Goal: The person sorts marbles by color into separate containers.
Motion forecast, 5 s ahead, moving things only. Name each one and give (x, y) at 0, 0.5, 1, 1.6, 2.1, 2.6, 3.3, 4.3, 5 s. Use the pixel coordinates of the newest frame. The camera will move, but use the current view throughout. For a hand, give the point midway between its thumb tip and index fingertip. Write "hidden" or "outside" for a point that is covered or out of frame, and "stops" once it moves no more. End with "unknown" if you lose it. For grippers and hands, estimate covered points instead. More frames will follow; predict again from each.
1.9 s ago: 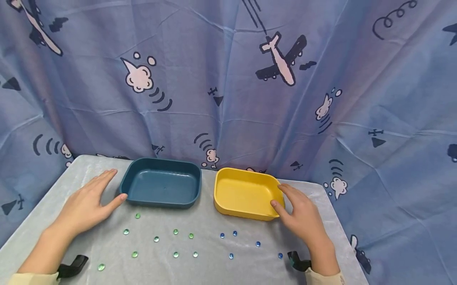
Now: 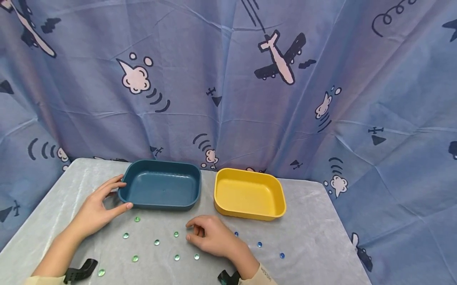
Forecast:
green glass marble: (192, 237) (192, 237) (193, 235) (192, 234) (189, 225) (186, 210) (184, 192) hidden (165, 196)
right hand: (194, 232) (195, 237) (197, 239) (197, 236) (193, 227) (190, 213) (189, 193) (187, 186) (188, 186)

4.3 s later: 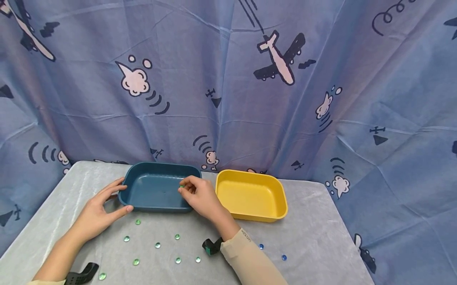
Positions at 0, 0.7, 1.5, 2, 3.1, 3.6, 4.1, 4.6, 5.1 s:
right hand: (187, 187) (188, 188) (188, 199) (186, 216) (182, 236) stops

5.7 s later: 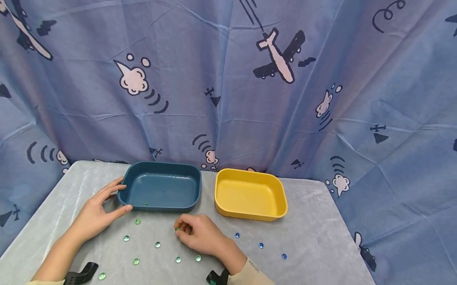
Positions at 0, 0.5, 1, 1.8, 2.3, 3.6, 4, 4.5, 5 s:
green glass marble: (176, 230) (176, 221) (177, 210) (181, 192) hidden (138, 202) stops
right hand: (183, 231) (184, 224) (185, 212) (188, 193) (188, 187) (188, 186) (188, 186) (187, 188) (191, 195)

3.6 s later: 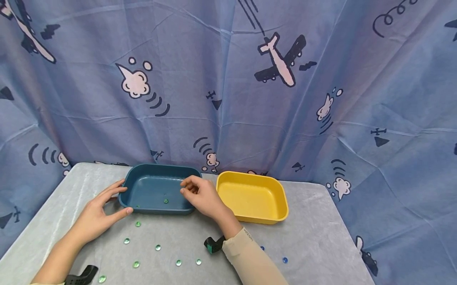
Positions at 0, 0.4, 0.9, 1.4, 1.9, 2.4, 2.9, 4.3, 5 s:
right hand: (188, 189) (189, 189) (188, 191) (192, 198) (196, 213) (202, 230) (203, 243) (206, 260) (204, 265)

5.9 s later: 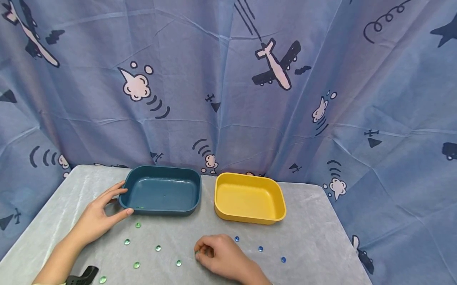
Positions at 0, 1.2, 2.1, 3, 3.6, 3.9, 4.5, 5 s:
green glass marble: (196, 253) (194, 217) (188, 194) (185, 185) (176, 200) stops
right hand: (203, 255) (201, 219) (194, 195) (191, 187) (191, 187) (192, 187) (193, 191) (197, 202)

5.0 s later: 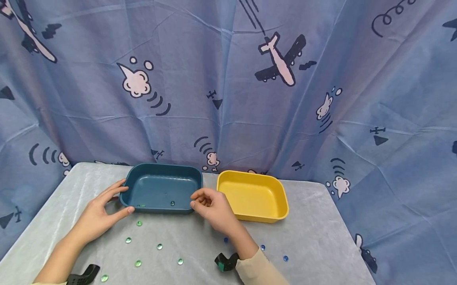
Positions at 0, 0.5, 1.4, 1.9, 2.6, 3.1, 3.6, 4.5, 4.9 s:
right hand: (199, 201) (199, 217) (193, 246) (188, 254) (187, 261) (185, 264) (185, 265) (186, 263) (187, 257)

